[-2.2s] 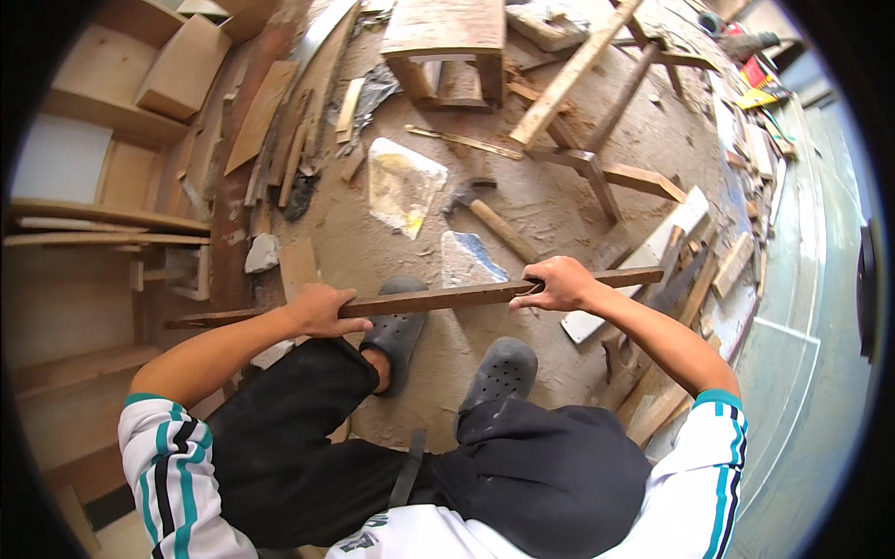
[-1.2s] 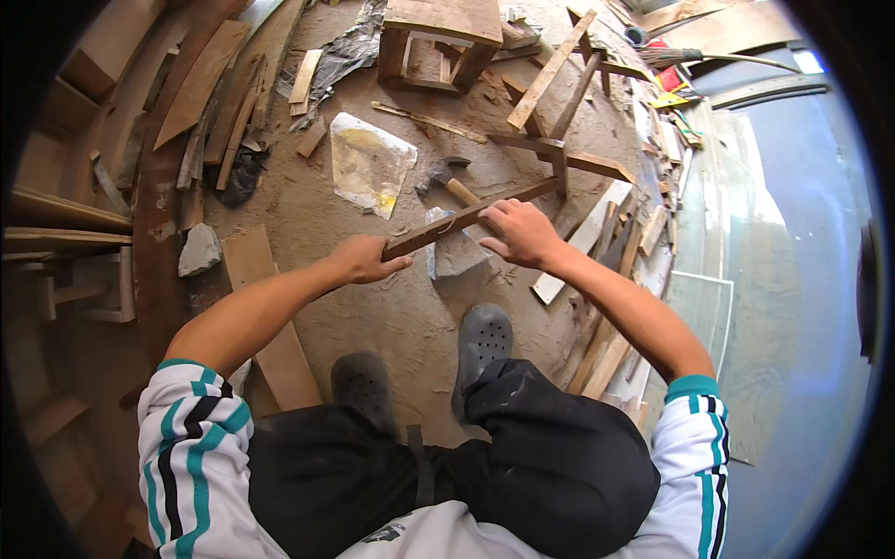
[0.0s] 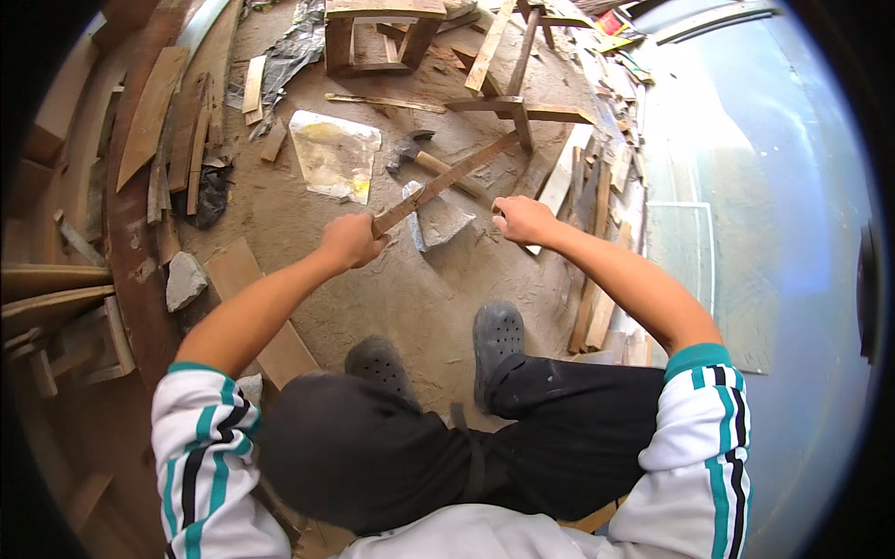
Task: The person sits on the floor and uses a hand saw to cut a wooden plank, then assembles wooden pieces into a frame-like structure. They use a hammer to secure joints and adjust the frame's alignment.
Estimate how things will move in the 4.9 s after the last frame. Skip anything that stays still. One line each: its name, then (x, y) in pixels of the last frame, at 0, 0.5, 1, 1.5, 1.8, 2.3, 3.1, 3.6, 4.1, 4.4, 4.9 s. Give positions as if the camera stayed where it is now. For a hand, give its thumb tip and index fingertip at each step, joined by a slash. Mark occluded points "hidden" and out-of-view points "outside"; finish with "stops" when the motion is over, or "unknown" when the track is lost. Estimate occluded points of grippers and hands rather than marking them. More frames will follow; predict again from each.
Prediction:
long dark wooden strip: (383, 222) (371, 225) (368, 214) (392, 227) (382, 234) (380, 235) (380, 241) (386, 229) stops
claw hammer with wooden handle: (445, 170) (417, 169) (453, 174) (510, 209) (515, 225) (484, 212) (488, 194) (503, 194) (506, 181) (493, 206) (506, 180)
left hand: (388, 240)/(367, 233) (389, 239)/(355, 232) (388, 224)/(352, 233) (413, 237)/(377, 238) (398, 243)/(365, 243) (381, 247)/(367, 250) (403, 243)/(373, 262) (397, 234)/(378, 232) (395, 235)/(377, 240) (383, 242)/(377, 246) (381, 241)/(376, 244)
right hand: (498, 220)/(504, 212) (438, 194)/(456, 186) (478, 197)/(488, 201) (515, 221)/(513, 223) (516, 224)/(519, 239) (487, 213)/(490, 224) (491, 208)/(493, 216) (508, 223)/(509, 211) (509, 214)/(515, 195) (506, 233)/(511, 215) (514, 211)/(525, 199)

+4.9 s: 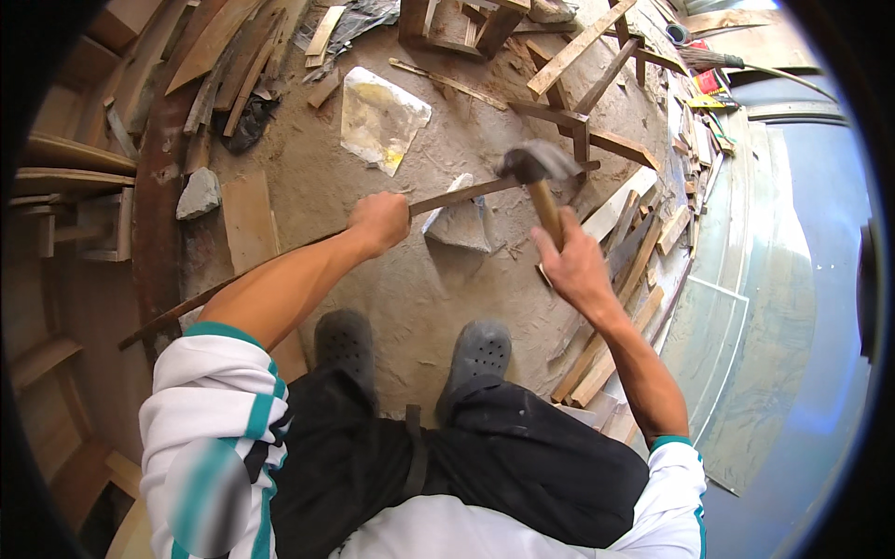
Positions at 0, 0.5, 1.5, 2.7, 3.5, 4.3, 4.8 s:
claw hammer with wooden handle: (544, 200) (553, 194) (539, 205) (489, 251) (539, 176) (540, 210) (550, 209)
left hand: (397, 219)/(392, 221) (400, 224)/(390, 225) (402, 226)/(392, 225) (415, 226)/(401, 222) (424, 223)/(405, 207) (424, 217)/(394, 206) (422, 215)/(386, 212)
right hand: (536, 233)/(554, 225) (539, 231)/(553, 227) (528, 243)/(543, 231) (511, 282)/(516, 266) (534, 205)/(547, 204) (544, 219)/(544, 236) (542, 220)/(543, 239)

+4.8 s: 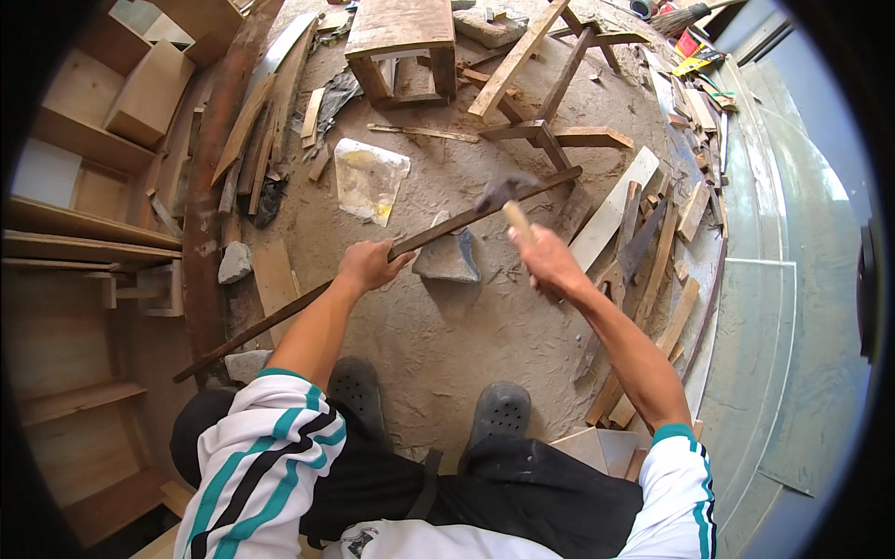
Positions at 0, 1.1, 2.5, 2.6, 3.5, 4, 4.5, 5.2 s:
long dark wooden strip: (394, 252) (392, 259) (378, 265) (382, 269) (381, 263) stops
claw hammer with wooden handle: (517, 221) (491, 198) (478, 215) (488, 257) (487, 248) (440, 298) (447, 297) (517, 229)
right hand: (509, 233)/(522, 252) (491, 230)/(510, 223) (477, 255)/(500, 238) (496, 275)/(517, 260) (499, 273)/(516, 262) (465, 313)/(465, 292) (479, 316)/(474, 284) (510, 257)/(529, 250)

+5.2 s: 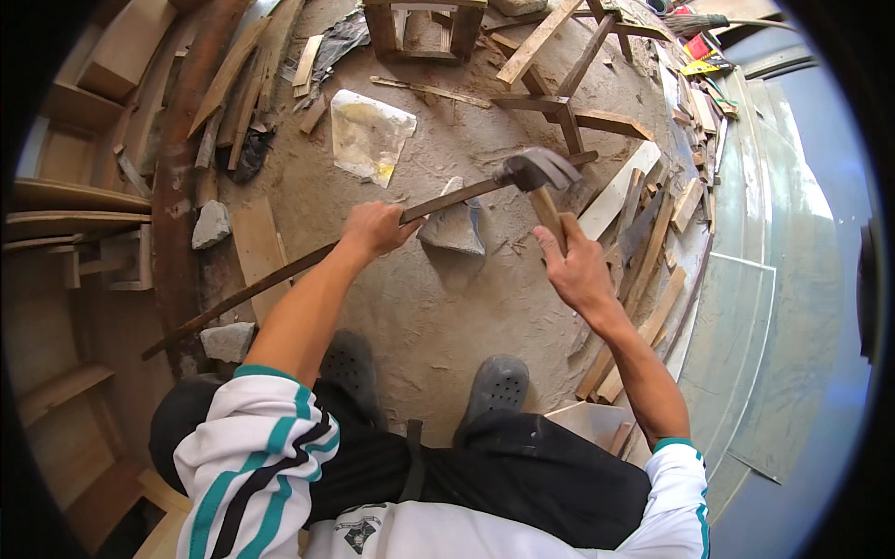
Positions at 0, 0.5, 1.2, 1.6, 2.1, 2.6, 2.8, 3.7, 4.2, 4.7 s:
long dark wooden strip: (386, 224) (385, 223) (404, 232) (415, 265) (418, 271) (409, 271) (390, 278) (339, 283) (372, 287) (377, 294)
claw hammer with wooden handle: (544, 205) (545, 186) (578, 245) (576, 269) (565, 250) (557, 234) (550, 232) (487, 186) (502, 181) (485, 179)
grey wedge-shaped stone block: (453, 225) (453, 225) (453, 225) (453, 225) (453, 225) (457, 209) (418, 195) (370, 201) stops
left hand: (421, 224)/(391, 229) (419, 223)/(388, 227) (430, 238)/(397, 229) (445, 274)/(412, 262) (454, 276)/(432, 249) (469, 227)/(434, 182) (432, 212)/(401, 169) (365, 284)/(341, 279) (390, 291)/(373, 279) (390, 298)/(382, 284)
right hand: (537, 233)/(551, 227) (532, 213)/(542, 212) (573, 259)/(573, 275) (572, 280)/(573, 296) (549, 264)/(562, 272) (542, 251)/(559, 240) (538, 249)/(554, 232) (490, 211)/(500, 197) (504, 205)/(514, 190) (495, 204)/(501, 185)

